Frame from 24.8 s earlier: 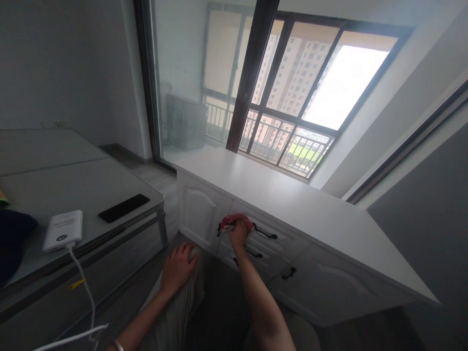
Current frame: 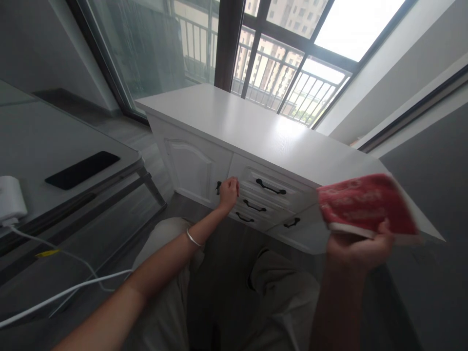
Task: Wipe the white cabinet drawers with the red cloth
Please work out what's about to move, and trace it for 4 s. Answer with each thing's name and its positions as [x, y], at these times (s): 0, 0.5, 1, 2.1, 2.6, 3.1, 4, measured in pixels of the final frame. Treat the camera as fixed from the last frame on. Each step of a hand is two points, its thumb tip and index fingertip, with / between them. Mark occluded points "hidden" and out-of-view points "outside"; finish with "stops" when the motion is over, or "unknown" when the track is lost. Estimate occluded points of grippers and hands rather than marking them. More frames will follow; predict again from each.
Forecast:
red cloth: [366, 206] [301, 160] stops
left hand: [235, 177]/[237, 188] [262, 219]/[261, 225] [259, 262]/[253, 259] [202, 225]/[202, 223] unknown
right hand: [377, 216]/[388, 196] [283, 170]/[287, 158] [275, 168]/[287, 154] [277, 191]/[287, 169] [290, 259]/[285, 264] [292, 261]/[289, 267] [269, 267]/[272, 257]

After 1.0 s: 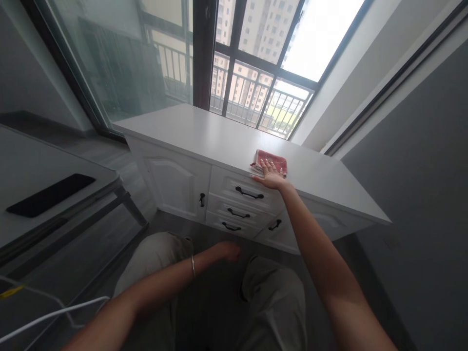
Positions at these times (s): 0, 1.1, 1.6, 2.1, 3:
left hand: [245, 266]/[239, 264] [185, 236]/[185, 234] unknown
right hand: [250, 175]/[260, 162] [253, 196]/[261, 175] [272, 259]/[269, 264] [275, 261]/[274, 267] [255, 270]/[258, 260]

